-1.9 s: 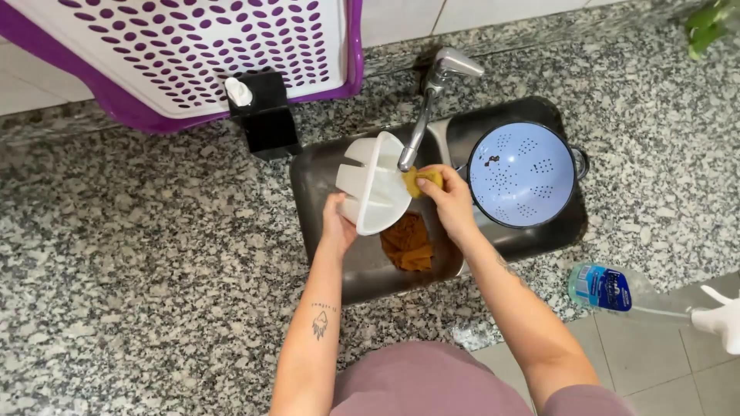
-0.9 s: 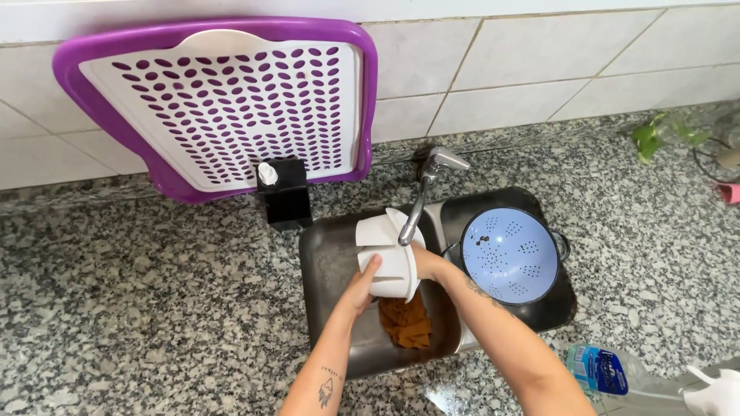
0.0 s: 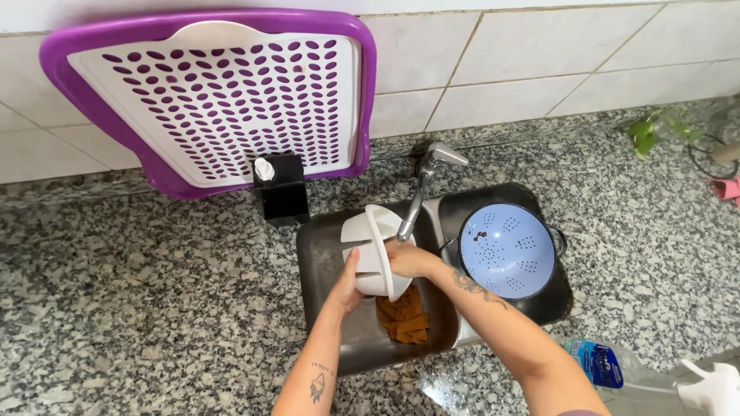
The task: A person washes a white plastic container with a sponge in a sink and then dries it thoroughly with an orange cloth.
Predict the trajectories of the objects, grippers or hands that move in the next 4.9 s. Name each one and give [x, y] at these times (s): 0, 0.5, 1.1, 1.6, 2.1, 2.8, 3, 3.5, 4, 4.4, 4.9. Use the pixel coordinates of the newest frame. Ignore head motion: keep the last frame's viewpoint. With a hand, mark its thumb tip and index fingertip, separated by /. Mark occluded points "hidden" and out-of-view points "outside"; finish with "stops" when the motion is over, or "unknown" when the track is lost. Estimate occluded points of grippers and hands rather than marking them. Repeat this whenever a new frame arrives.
white plastic divided container: [373, 252] [376, 250] [375, 255] [371, 259] [371, 259] [382, 263] [382, 264] [377, 266] [362, 253] [380, 258] [375, 249]
yellow sponge: hidden hidden hidden hidden hidden hidden hidden hidden [401, 264] [395, 267] [388, 272]
left hand: [354, 243]/[370, 247] [352, 241]/[370, 245] [365, 244]/[362, 252] [357, 250]/[361, 257] [364, 249]/[361, 255] [368, 257]/[369, 261] [355, 252]/[373, 257] [358, 255]/[369, 260] [356, 250]/[336, 242] [383, 283]/[353, 234] [346, 245]/[364, 257]
right hand: [372, 267]/[370, 263] [370, 263]/[366, 262] [358, 273]/[367, 264] [363, 275]/[363, 264] [387, 259]/[397, 264] [370, 279]/[361, 265] [373, 274]/[360, 276] [370, 274]/[364, 269] [399, 261]/[397, 250] [376, 256]/[385, 251] [382, 295]/[369, 281]

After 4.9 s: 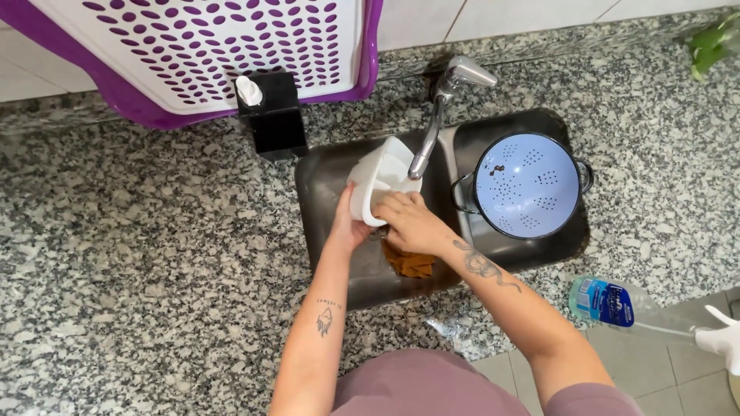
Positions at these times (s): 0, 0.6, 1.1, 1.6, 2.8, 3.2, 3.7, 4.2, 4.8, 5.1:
white plastic divided container: [383, 181] [401, 182] [390, 179] [389, 173] [387, 174] [396, 173] [375, 180] [397, 190] [395, 199] [401, 181]
yellow sponge: [399, 207] [391, 211] [370, 205] hidden hidden hidden [392, 218] [421, 180] [408, 163] [403, 194]
left hand: [351, 177]/[371, 190] [368, 188]/[387, 187] [351, 186]/[373, 183] [357, 176]/[378, 178] [353, 172]/[373, 184] [363, 173]/[385, 182] [354, 178]/[345, 178] [388, 198]/[366, 181] [409, 220]/[373, 167] [397, 207]/[367, 159]
right hand: [390, 231]/[376, 217] [380, 233]/[382, 226] [376, 223]/[376, 219] [377, 228]/[377, 219] [354, 239]/[364, 214] [381, 225]/[384, 211] [375, 228]/[375, 210] [391, 193]/[381, 185] [389, 173]/[398, 165] [374, 189]/[386, 191]

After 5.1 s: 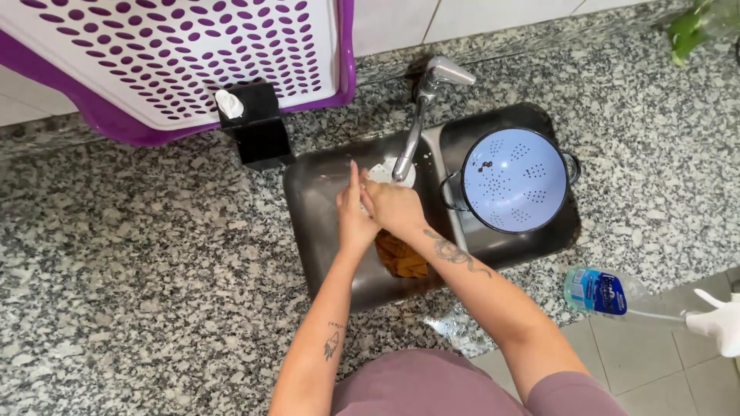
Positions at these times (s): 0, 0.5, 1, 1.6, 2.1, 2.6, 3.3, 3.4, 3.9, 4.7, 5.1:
white plastic divided container: [387, 185] [377, 204] [393, 202] [404, 203] [398, 204] [409, 188] [361, 183] [357, 185] [355, 188] [361, 184] [362, 188]
yellow sponge: [389, 197] [385, 246] [385, 246] [385, 246] [385, 246] [385, 246] [383, 247] [383, 246] [402, 218] hidden hidden
left hand: [386, 210]/[352, 165] [356, 207]/[357, 204] [347, 221]/[348, 203] [350, 210]/[357, 205] [363, 218]/[354, 201] [374, 198]/[371, 189] [333, 201]/[361, 204] [333, 203]/[359, 204] [337, 202]/[359, 202] [344, 206]/[359, 205] [347, 206]/[361, 209]
right hand: [361, 194]/[374, 195] [383, 200]/[389, 193] [407, 229]/[401, 225] [419, 233]/[404, 228] [406, 236]/[388, 231] [419, 215]/[413, 217] [392, 252]/[391, 236] [392, 254]/[390, 234] [412, 233]/[407, 216] [364, 243]/[365, 234] [367, 244]/[371, 229]

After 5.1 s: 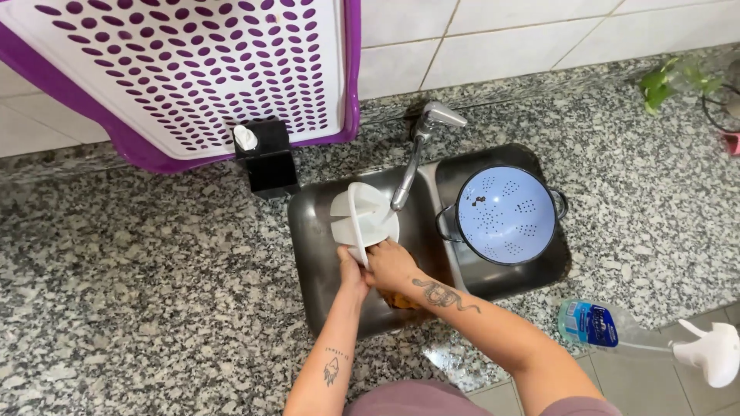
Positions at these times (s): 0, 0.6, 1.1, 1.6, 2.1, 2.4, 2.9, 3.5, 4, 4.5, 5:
white plastic divided container: [363, 221] [362, 216] [358, 223] [376, 229] [355, 222] [370, 217] [379, 226] [374, 229] [378, 228] [383, 236] [377, 229]
yellow sponge: hidden hidden [387, 257] [385, 248] [384, 239] [399, 221] [376, 246] [382, 237] [387, 237] [384, 234] [383, 224]
left hand: [348, 238]/[362, 242] [342, 234]/[357, 234] [338, 237]/[354, 232] [349, 240]/[364, 237] [338, 233]/[356, 231] [348, 230]/[369, 239] [355, 234]/[378, 243] [353, 236]/[374, 239] [351, 227]/[373, 238] [357, 232]/[379, 244] [353, 230]/[377, 238]
right hand: [367, 274]/[371, 260] [350, 271]/[348, 251] [399, 258]/[395, 248] [377, 247]/[364, 239] [406, 236]/[395, 231] [417, 223]/[412, 211] [384, 249]/[379, 236] [372, 246]/[377, 219] [376, 245]/[382, 231] [382, 212]/[387, 226] [372, 218]/[380, 229]

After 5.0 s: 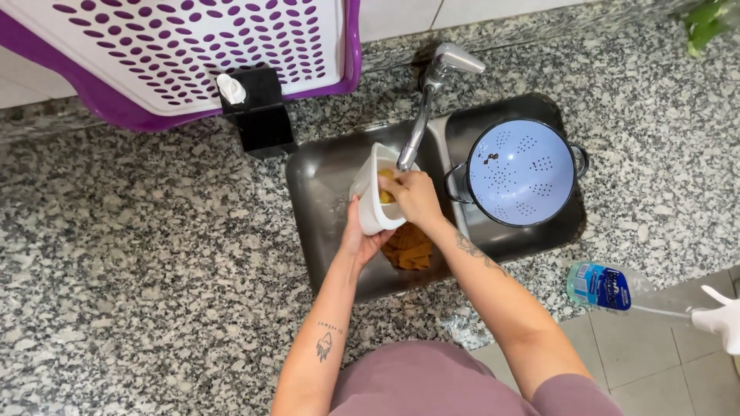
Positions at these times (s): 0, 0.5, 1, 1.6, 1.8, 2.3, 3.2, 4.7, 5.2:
white plastic divided container: [380, 190] [368, 191] [374, 188] [375, 170] [371, 172] [382, 195] [374, 197] [382, 203] [376, 200]
yellow sponge: [387, 186] [373, 196] [379, 190] [404, 183] [405, 182] [403, 187] [375, 188] [379, 215] [371, 209]
left hand: [355, 191]/[381, 199] [336, 196]/[363, 202] [342, 188]/[368, 200] [377, 186]/[335, 171] [395, 205]/[338, 157] [385, 198]/[349, 170] [374, 191]/[346, 171] [379, 192]/[355, 176] [364, 189]/[341, 180]
right hand: [375, 178]/[384, 190] [377, 204]/[369, 187] [376, 207]/[382, 190] [391, 183]/[390, 185] [388, 180]/[389, 187] [407, 199]/[402, 184] [390, 206]/[369, 191] [380, 219]/[384, 220] [373, 224]/[368, 219]

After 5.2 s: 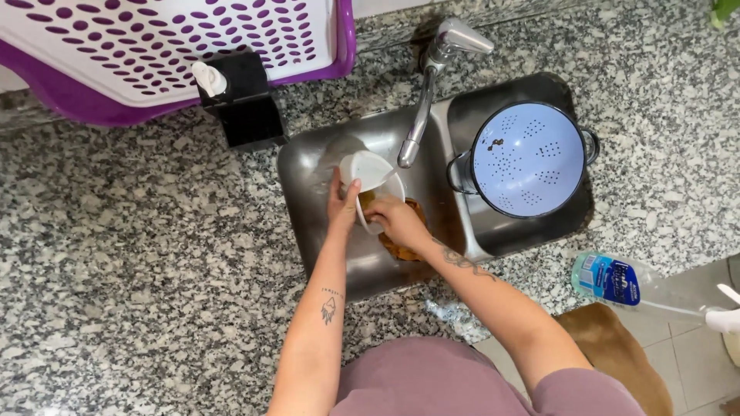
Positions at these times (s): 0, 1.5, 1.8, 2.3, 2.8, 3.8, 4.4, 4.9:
white plastic divided container: [373, 191] [376, 198] [380, 198] [376, 199] [365, 181] [359, 197] [383, 229] [405, 248]
yellow sponge: [368, 201] [392, 185] [389, 210] [379, 178] [393, 236] hidden hidden hidden
left hand: [360, 180]/[336, 170] [376, 180]/[361, 164] [372, 175]/[359, 164] [359, 161]/[342, 169] [322, 182]/[325, 171] [318, 211]/[310, 186] [330, 238]/[322, 207] [342, 272]/[328, 242]
right hand: [370, 217]/[366, 212] [380, 186]/[390, 179] [385, 220]/[386, 215] [379, 173]/[380, 173] [411, 197]/[409, 182] [403, 186]/[400, 182] [411, 268]/[417, 238] [434, 279]/[433, 277]

